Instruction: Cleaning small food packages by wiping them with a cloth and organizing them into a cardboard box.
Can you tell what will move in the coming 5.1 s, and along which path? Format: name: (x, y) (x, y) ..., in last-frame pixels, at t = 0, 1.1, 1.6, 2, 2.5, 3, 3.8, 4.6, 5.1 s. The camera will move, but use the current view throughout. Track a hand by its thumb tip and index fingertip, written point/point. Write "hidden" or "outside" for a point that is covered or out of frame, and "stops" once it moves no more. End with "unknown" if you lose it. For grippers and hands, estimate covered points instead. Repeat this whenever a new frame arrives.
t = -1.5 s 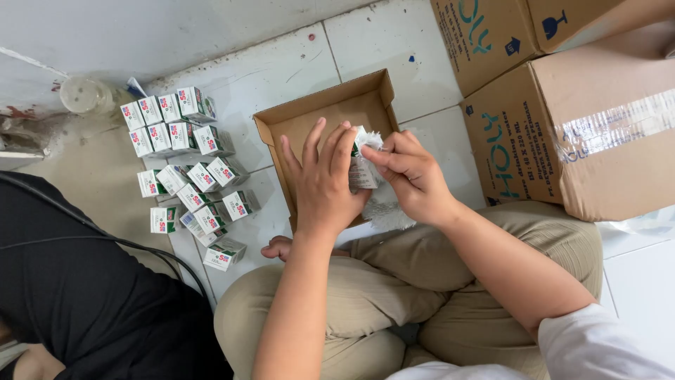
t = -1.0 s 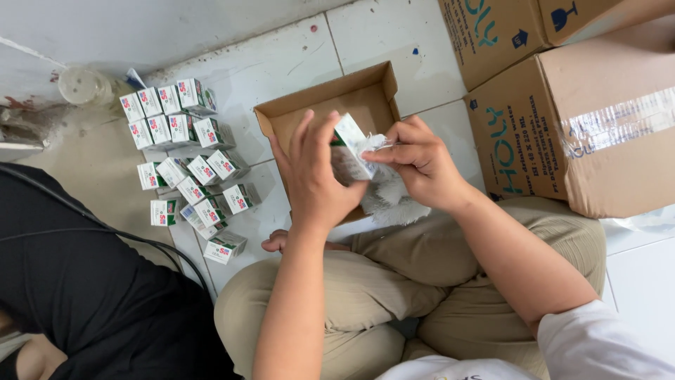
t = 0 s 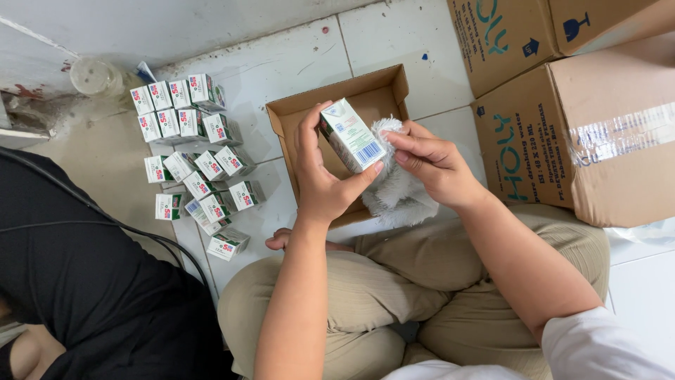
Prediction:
small green and white carton: (351, 136) (379, 156) (374, 160) (372, 155) (367, 150) (356, 140) (359, 145) (367, 154) (352, 137)
fluffy white cloth: (399, 185) (413, 194) (409, 197) (409, 203) (400, 200) (395, 185) (384, 184) (393, 183) (401, 179)
left hand: (382, 163)/(328, 102) (402, 189)/(362, 120) (395, 190)/(361, 125) (401, 187)/(359, 118) (383, 178)/(349, 110) (371, 165)/(340, 112) (385, 172)/(345, 120) (383, 177)/(354, 122) (376, 161)/(326, 112)
right hand: (399, 153)/(384, 136) (402, 153)/(389, 134) (402, 162)/(385, 157) (395, 156)/(383, 126) (384, 171)/(386, 121) (389, 156)/(374, 162) (378, 188)/(366, 155) (394, 163)/(374, 141) (413, 144)/(397, 136)

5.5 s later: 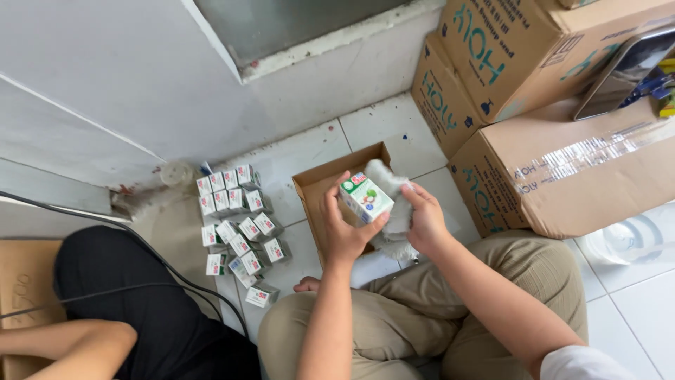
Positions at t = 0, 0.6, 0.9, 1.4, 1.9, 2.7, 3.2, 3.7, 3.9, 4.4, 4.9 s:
small green and white carton: (365, 198) (371, 208) (366, 203) (350, 201) (347, 207) (342, 202) (331, 203) (346, 211) (331, 206) (358, 214) (346, 204)
fluffy white cloth: (394, 211) (390, 236) (386, 228) (373, 235) (361, 212) (353, 217) (343, 218) (361, 222) (345, 225) (364, 233) (365, 232)
left hand: (389, 216)/(349, 183) (387, 231)/(353, 188) (380, 230)/(339, 178) (370, 213)/(334, 188) (353, 199)/(359, 197) (351, 199)/(354, 199) (337, 202)/(345, 199) (355, 214)/(347, 195) (339, 206)/(342, 197) (378, 228)/(346, 194) (368, 225)/(334, 191)
right hand: (401, 188)/(393, 185) (392, 198)/(369, 203) (375, 199)/(367, 199) (391, 207)/(362, 212) (361, 215)/(368, 192) (348, 227)/(347, 198) (341, 242)/(340, 203) (360, 231)/(347, 208) (350, 247)/(339, 220) (368, 203)/(350, 214) (363, 214)/(351, 209)

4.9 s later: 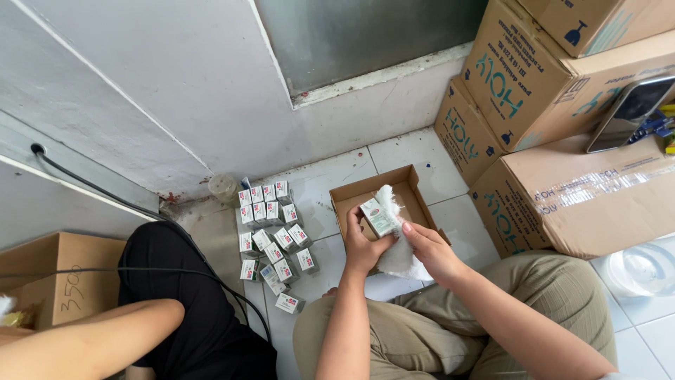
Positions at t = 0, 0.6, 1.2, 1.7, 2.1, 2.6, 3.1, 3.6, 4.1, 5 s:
small green and white carton: (378, 217) (385, 221) (383, 218) (382, 218) (392, 225) (382, 216) (384, 219) (363, 207) (390, 215) (362, 214)
fluffy white cloth: (399, 241) (399, 241) (402, 234) (402, 236) (402, 220) (401, 230) (396, 219) (405, 218) (409, 237) (427, 214)
left hand: (399, 237)/(367, 205) (406, 244)/(377, 207) (407, 237)/(372, 204) (401, 238)/(370, 205) (411, 247)/(382, 206) (400, 237)/(370, 200) (404, 240)/(371, 200) (378, 212)/(349, 196) (413, 236)/(378, 195) (357, 220)/(359, 208)
right hand: (399, 222)/(384, 220) (400, 220)/(390, 231) (395, 219)/(383, 222) (403, 223)/(394, 231) (398, 214)/(391, 219) (402, 225)/(402, 240) (397, 220)/(385, 216) (413, 190)/(405, 192) (406, 220)/(394, 201) (439, 179)/(415, 190)

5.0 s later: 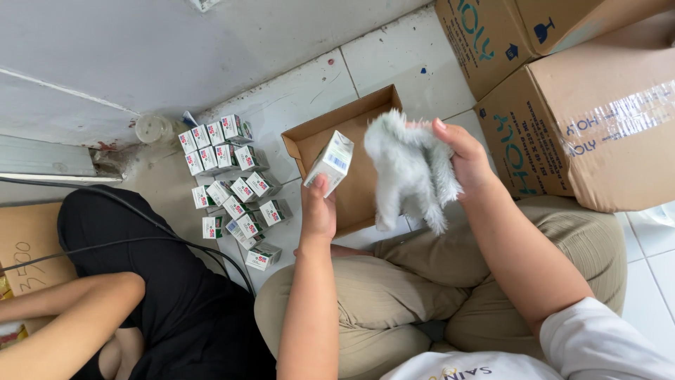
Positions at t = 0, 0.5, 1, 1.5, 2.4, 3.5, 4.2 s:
small green and white carton: (330, 163) (345, 177) (347, 183) (358, 183) (354, 181) (358, 186) (363, 180)
fluffy white cloth: (409, 171) (394, 183) (396, 192) (399, 196) (397, 194) (405, 196) (405, 198)
left hand: (321, 176)/(327, 152) (321, 189)/(345, 150) (329, 189)/(356, 156) (357, 198)/(366, 163) (353, 195)/(362, 156) (360, 202)/(366, 169) (373, 210)/(360, 157)
right hand: (428, 121)/(395, 135) (393, 157)/(383, 130) (379, 173)/(380, 159) (383, 164)/(386, 161) (382, 170)/(381, 161) (389, 165)/(389, 163) (383, 163)/(380, 160)

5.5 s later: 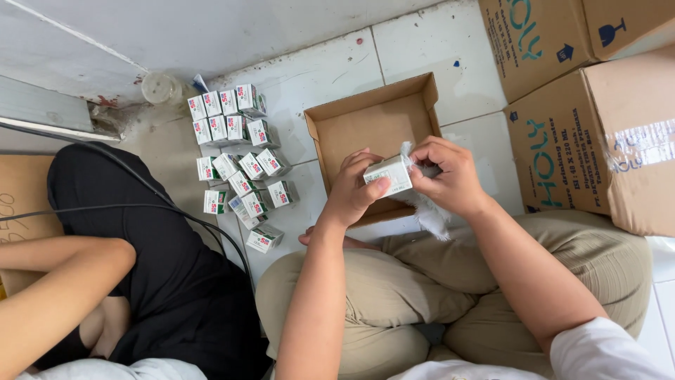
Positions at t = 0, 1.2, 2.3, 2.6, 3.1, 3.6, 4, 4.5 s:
small green and white carton: (387, 176) (401, 165) (332, 145) (324, 146) (325, 129) stops
fluffy white cloth: (426, 201) (431, 183) (417, 204) (500, 262) (542, 242) (530, 240) (510, 232) (455, 168)
left hand: (391, 183)/(386, 173) (390, 185)/(392, 137) (346, 149)/(314, 144) (329, 146)/(295, 127) (331, 129)/(314, 119) (345, 149)/(299, 96) (348, 154)/(298, 97) (269, 209)/(251, 189)
right hand: (408, 163)/(414, 167) (415, 141)/(415, 148) (411, 188)/(410, 198) (558, 246)/(549, 251) (585, 231)/(566, 227) (545, 222)/(537, 230) (518, 210)/(512, 217) (472, 107)/(470, 107)

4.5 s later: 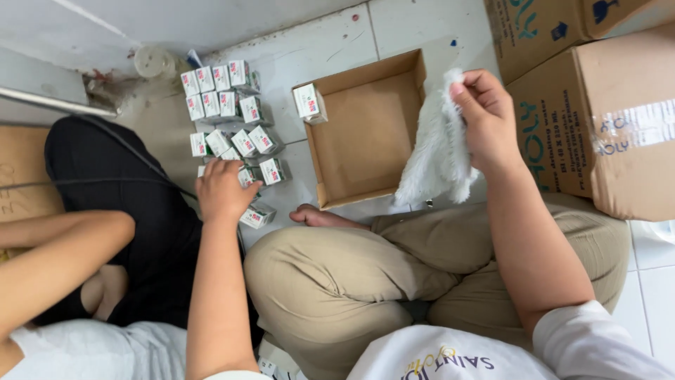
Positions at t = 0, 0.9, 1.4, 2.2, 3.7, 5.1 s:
fluffy white cloth: (438, 148) (429, 138) (414, 136) (394, 148) (378, 141) (412, 142)
small green and white carton: (272, 171) (262, 153) (359, 129) (375, 144) (351, 125) (331, 131)
left hand: (259, 185)/(241, 166) (275, 165)/(245, 145) (325, 111)/(348, 96) (381, 128)/(389, 144) (345, 109)/(368, 103) (288, 104)/(331, 89)
right hand: (457, 85)/(455, 85) (447, 133)/(445, 89) (409, 131)/(422, 76) (387, 141)/(401, 98) (387, 182)/(367, 167) (403, 177)/(393, 174)

